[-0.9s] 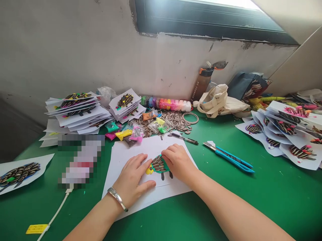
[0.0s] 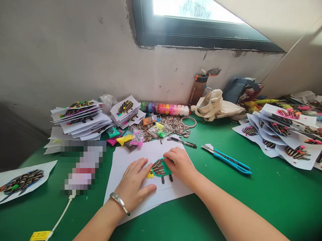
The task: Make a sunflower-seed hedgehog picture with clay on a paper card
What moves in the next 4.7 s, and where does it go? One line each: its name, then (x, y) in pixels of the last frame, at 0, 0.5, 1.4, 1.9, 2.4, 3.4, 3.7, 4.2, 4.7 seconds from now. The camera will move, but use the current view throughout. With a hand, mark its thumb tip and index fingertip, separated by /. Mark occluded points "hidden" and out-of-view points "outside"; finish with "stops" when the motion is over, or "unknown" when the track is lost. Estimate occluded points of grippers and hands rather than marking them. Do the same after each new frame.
striped sunflower seed: hidden hidden hidden hidden (184, 132) (163, 161) (163, 160) (162, 162) (161, 162)
right hand: (165, 158)/(163, 158) (165, 158)/(162, 160) (168, 153)/(164, 153) (187, 133)/(184, 136) (188, 136)/(185, 137) (167, 160)/(162, 162) (168, 159)/(163, 161) (167, 161)/(162, 162) (166, 161)/(162, 162)

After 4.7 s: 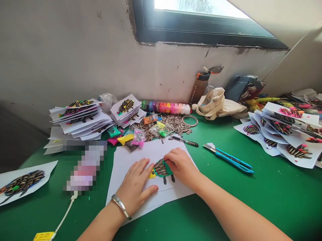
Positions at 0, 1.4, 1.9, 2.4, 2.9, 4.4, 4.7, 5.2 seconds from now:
striped sunflower seed: hidden hidden hidden hidden (177, 128) (164, 164) stops
right hand: (168, 160)/(164, 162) (167, 161)/(166, 165) (177, 149)/(174, 151) (182, 134)/(179, 136) (182, 133)/(178, 134) (167, 163)/(166, 167) (169, 165)/(168, 165) (171, 164)/(172, 170)

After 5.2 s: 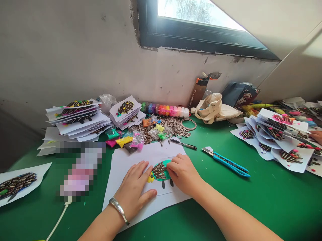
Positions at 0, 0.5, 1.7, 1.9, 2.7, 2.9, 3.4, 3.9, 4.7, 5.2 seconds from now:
striped sunflower seed: (162, 144) (162, 144) (160, 142) (160, 142) (166, 168) stops
right hand: (170, 167)/(171, 173) (170, 166)/(169, 171) (161, 144)/(163, 146) (163, 144)/(162, 146) (171, 170)/(166, 173) (172, 169)/(167, 171) (170, 168)/(167, 171) (170, 169)/(168, 174) stops

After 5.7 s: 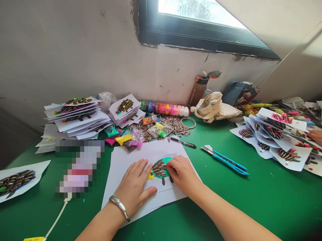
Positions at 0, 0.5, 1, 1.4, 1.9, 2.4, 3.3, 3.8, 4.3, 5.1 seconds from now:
striped sunflower seed: hidden hidden hidden (145, 137) (171, 163) (168, 170) (168, 172) (168, 172) (168, 172) hidden
right hand: (170, 166)/(168, 171) (171, 165)/(169, 168) (150, 139)/(149, 143) (148, 139)/(147, 139) (175, 161)/(171, 163) (172, 170)/(168, 172) (172, 172)/(170, 172) (172, 172)/(172, 178) (172, 171)/(172, 178) (175, 140)/(172, 139)

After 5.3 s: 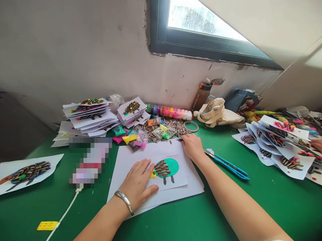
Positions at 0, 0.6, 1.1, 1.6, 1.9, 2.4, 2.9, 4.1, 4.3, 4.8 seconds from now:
black marker pen: (180, 141) (195, 143) stops
striped sunflower seed: hidden (172, 136) (172, 159) (170, 167) (169, 165) (168, 159) (168, 160) (168, 161) (167, 161) hidden
right hand: (183, 141)/(181, 140) (175, 137)/(173, 138) (176, 158)/(170, 158) (173, 169)/(168, 168) (173, 165)/(169, 168) (172, 159)/(167, 160) (171, 159)/(167, 160) (171, 159)/(169, 162) (170, 159)/(168, 162) (175, 149)/(172, 151)

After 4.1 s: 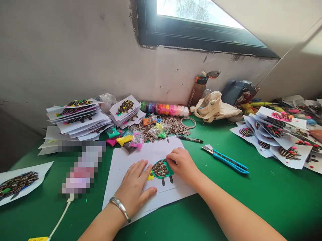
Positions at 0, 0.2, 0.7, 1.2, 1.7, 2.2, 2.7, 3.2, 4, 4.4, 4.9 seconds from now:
striped sunflower seed: (168, 141) (168, 141) (168, 141) (165, 138) (173, 157) (168, 160) (166, 161) (165, 161) (166, 162) (166, 161) hidden
right hand: (169, 159)/(166, 162) (168, 159)/(165, 162) (172, 148)/(169, 150) (169, 141)/(167, 141) (177, 156)/(173, 156) (172, 161)/(167, 160) (169, 159)/(166, 161) (168, 160)/(166, 163) (169, 161)/(168, 165) (168, 161)/(168, 165) (185, 135)/(181, 137)

